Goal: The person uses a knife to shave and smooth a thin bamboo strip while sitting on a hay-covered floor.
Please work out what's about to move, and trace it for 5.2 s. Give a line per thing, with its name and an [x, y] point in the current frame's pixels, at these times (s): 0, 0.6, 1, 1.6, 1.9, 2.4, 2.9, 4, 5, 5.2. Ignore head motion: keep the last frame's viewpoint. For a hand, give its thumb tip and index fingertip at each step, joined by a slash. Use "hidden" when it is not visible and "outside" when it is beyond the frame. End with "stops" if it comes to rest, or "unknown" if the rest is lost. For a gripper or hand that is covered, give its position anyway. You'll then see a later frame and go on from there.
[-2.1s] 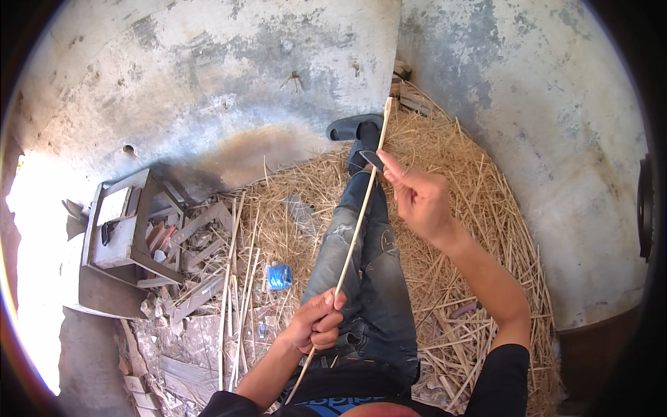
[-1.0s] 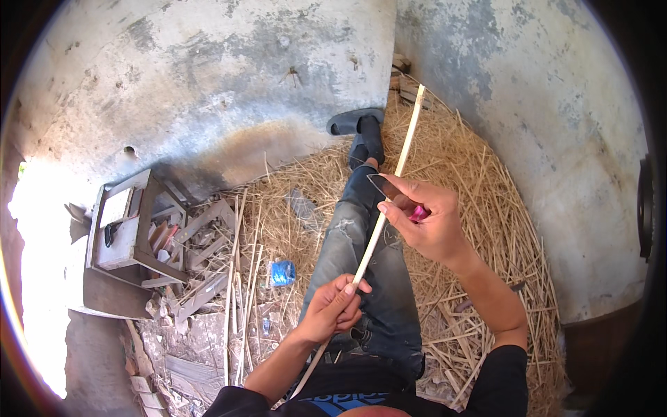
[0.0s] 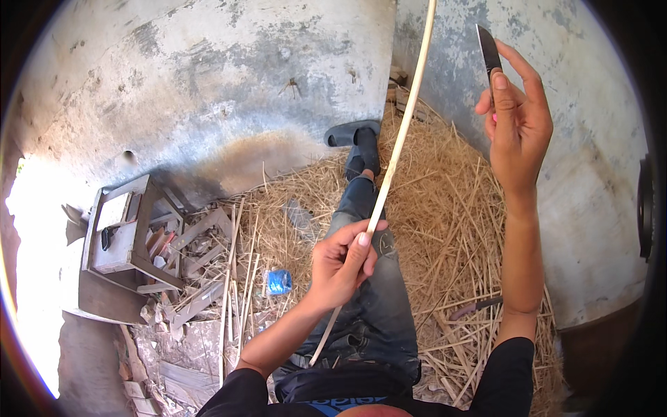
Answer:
long thin bamboo strip: [391, 172] [402, 149] [406, 141] [395, 144] [388, 144] [379, 146] [376, 144] [400, 153] [379, 133] [408, 132]
small knife with pink handle: [495, 71] [464, 36] outside outside [412, 73] [379, 175] [380, 167] [427, 103] [414, 117] [408, 148]
left hand: [363, 234]/[383, 224] [371, 226]/[388, 224] [378, 223]/[393, 221] [372, 230]/[391, 225] [364, 243]/[384, 238] [357, 233]/[374, 231] [352, 233]/[373, 245] [375, 230]/[376, 265] [362, 225]/[367, 255] [371, 248]/[376, 276]
right hand: [497, 80]/[492, 50] [469, 38]/[457, 3] outside outside [422, 63]/[385, 41] [391, 162]/[347, 153] [399, 141]/[349, 142] [439, 107]/[388, 95] [421, 127]/[379, 112] [416, 148]/[385, 131]

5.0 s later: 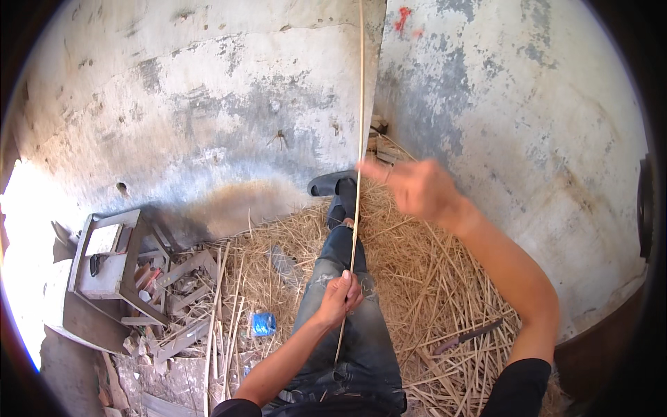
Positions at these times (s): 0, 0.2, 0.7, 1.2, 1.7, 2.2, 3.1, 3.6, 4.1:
long thin bamboo strip: [359, 188] [385, 185] [330, 198] [344, 213] [368, 204] [388, 199] [383, 201] [368, 197] [380, 196]
small knife with pink handle: [388, 175] [383, 202] [442, 186] [366, 221] [380, 226] [415, 132] [396, 176] [384, 151] [389, 133]
left hand: [344, 270]/[349, 296] [353, 290]/[358, 314] [331, 272]/[341, 292] [339, 278]/[349, 296] [355, 277]/[361, 293] [362, 288]/[367, 301] [356, 300]/[359, 309] [352, 295]/[354, 304] [357, 294]/[358, 304]
right hand: [394, 183]/[358, 173] [391, 201]/[364, 188] [427, 178]/[419, 179] [342, 231]/[353, 230] [362, 230]/[377, 236] [407, 139]/[420, 161] [397, 175]/[415, 189] [375, 172]/[408, 184] [384, 144]/[404, 168]

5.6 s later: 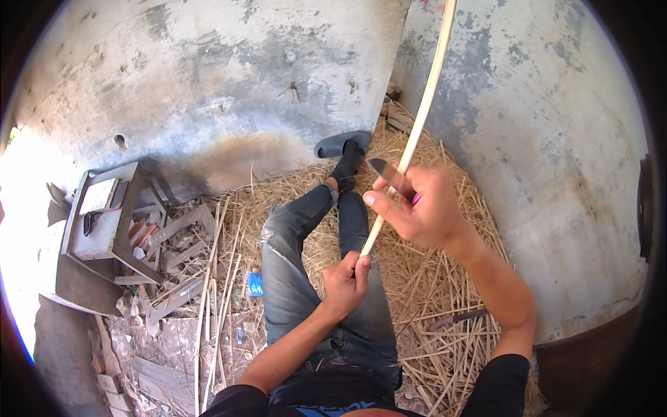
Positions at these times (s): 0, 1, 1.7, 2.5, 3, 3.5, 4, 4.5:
long thin bamboo strip: [407, 156] [246, 137] [368, 254] [364, 263] [355, 268] [350, 258] [394, 268] [369, 256]
small knife with pink handle: [398, 181] [508, 176] [404, 218] [396, 201] [372, 242] [354, 271] [438, 221] [400, 229]
left hand: [365, 254]/[365, 266] [270, 205]/[289, 217] [336, 308]/[336, 326] [335, 313]/[348, 292] [337, 301]/[350, 284] [336, 288]/[350, 278] [350, 318]/[366, 314] [336, 311]/[347, 299]
right hand: [375, 193]/[386, 191] [486, 168]/[479, 171] [386, 221]/[385, 229] [388, 212]/[385, 219] [373, 241]/[374, 249] [357, 270]/[356, 273] [411, 227]/[411, 227] [383, 239]/[386, 243]

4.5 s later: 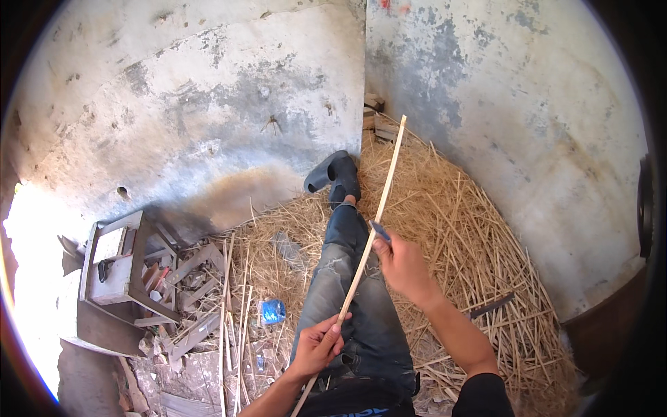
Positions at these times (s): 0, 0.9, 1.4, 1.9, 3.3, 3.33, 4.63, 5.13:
long thin bamboo strip: [361, 269] [332, 285] [340, 296] [331, 283] [368, 286] [367, 285] [350, 290] [343, 286]
small knife with pink handle: [386, 238] [373, 290] [396, 275] [520, 236] [417, 198] [402, 218] [358, 273] [346, 291]
left hand: [336, 325]/[346, 312] [323, 308]/[331, 299] [324, 335]/[334, 320] [314, 334]/[323, 310] [329, 351]/[339, 321] [330, 350]/[340, 321] [326, 342]/[338, 316] [318, 338]/[333, 314]
right hand: [369, 250]/[375, 253] [373, 290]/[373, 292] [393, 282]/[385, 284] [507, 234]/[494, 229] [410, 224]/[408, 245] [397, 239]/[396, 255] [354, 277]/[364, 283] [346, 291]/[359, 296]

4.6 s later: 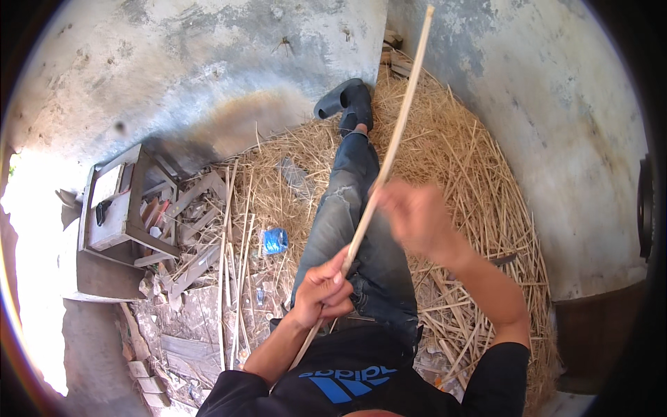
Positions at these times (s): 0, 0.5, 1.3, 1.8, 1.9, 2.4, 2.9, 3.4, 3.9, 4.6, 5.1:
long thin bamboo strip: [367, 216] [358, 211] [379, 203] [344, 204] [345, 208] [350, 205] [352, 207] [372, 210] [360, 195] [345, 189] [332, 186]
small knife with pink handle: [379, 195] [364, 216] [367, 209] [376, 195] [381, 186] [371, 175] [374, 194] [454, 119] [392, 177] [353, 205] [342, 202]
left hand: [337, 274]/[351, 244] [327, 269]/[345, 242] [336, 279]/[357, 258] [327, 253]/[340, 226] [328, 255]/[340, 226] [333, 256]/[342, 227] [334, 271]/[344, 236] [338, 286]/[353, 252] [343, 252]/[357, 209] [335, 216]/[343, 179] [324, 213]/[331, 179]
right hand: [376, 199]/[384, 208] [364, 215]/[377, 224] [353, 230]/[357, 225] [380, 205]/[381, 218] [387, 199]/[390, 210] [367, 189]/[390, 192] [366, 201]/[389, 199] [438, 117]/[426, 139] [367, 186]/[382, 196] [343, 215]/[371, 216] [330, 211]/[359, 207]

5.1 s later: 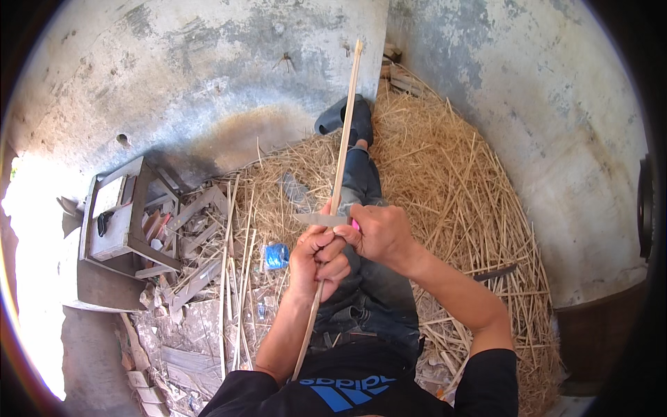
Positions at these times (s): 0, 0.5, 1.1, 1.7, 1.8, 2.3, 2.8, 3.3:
long thin bamboo strip: [335, 206] [329, 205] [374, 229] [422, 228] [416, 232] [369, 236] [426, 253] [428, 159]
small knife with pink handle: [344, 221] [339, 220] [391, 132] [480, 121] [496, 125] [408, 192] [536, 185] [478, 205]
left hand: [327, 232]/[333, 198] [324, 231]/[328, 198] [372, 281]/[384, 242] [393, 273]/[410, 242] [391, 272]/[408, 241] [365, 258]/[382, 226] [356, 301]/[374, 289] [419, 180]/[432, 156]
right hand: [333, 230]/[361, 226] [329, 228]/[353, 222] [378, 131]/[383, 157] [483, 113]/[452, 117] [482, 118]/[455, 119] [378, 224]/[374, 215] [505, 173]/[483, 180] [430, 223]/[427, 179]

